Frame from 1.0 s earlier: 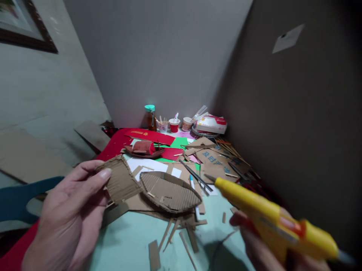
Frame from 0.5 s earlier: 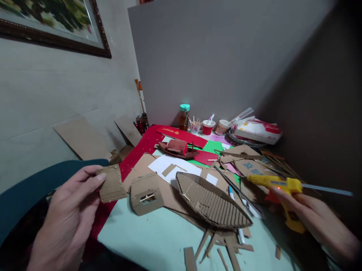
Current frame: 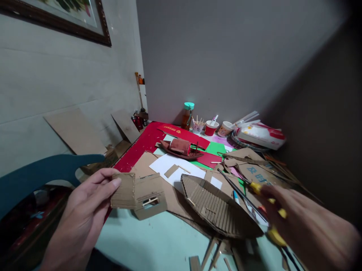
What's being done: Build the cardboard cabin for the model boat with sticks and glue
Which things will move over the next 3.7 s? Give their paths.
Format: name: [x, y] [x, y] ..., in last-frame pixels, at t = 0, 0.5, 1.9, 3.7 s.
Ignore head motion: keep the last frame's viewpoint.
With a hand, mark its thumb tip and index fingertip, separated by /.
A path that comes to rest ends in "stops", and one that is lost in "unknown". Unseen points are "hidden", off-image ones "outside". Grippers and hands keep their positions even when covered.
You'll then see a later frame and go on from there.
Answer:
small cardboard wall panel: [124, 191] [112, 196] [102, 183] [246, 241]
curved cardboard cabin roof with windows: [149, 196] [149, 196] [149, 196] [291, 227]
left hand: [131, 179]/[120, 174] [116, 178]/[113, 175] [108, 182]/[98, 174] [249, 232]/[230, 229]

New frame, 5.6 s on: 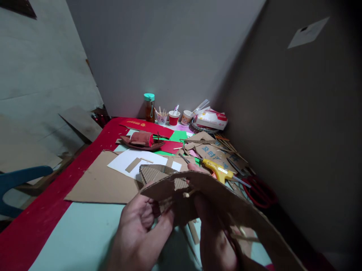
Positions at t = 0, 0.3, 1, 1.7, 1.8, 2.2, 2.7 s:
curved cardboard cabin roof with windows: [218, 199] [219, 201] [217, 198] [212, 197] [197, 200] [202, 198] [205, 190]
left hand: [186, 205]/[173, 180] [187, 205]/[174, 181] [186, 205]/[173, 191] [180, 196]/[165, 184] [179, 195]/[167, 187] [177, 195]/[168, 188] [170, 193]/[170, 184]
right hand: [194, 192]/[183, 181] [194, 195]/[181, 181] [191, 191]/[179, 179] [198, 187]/[186, 169] unknown

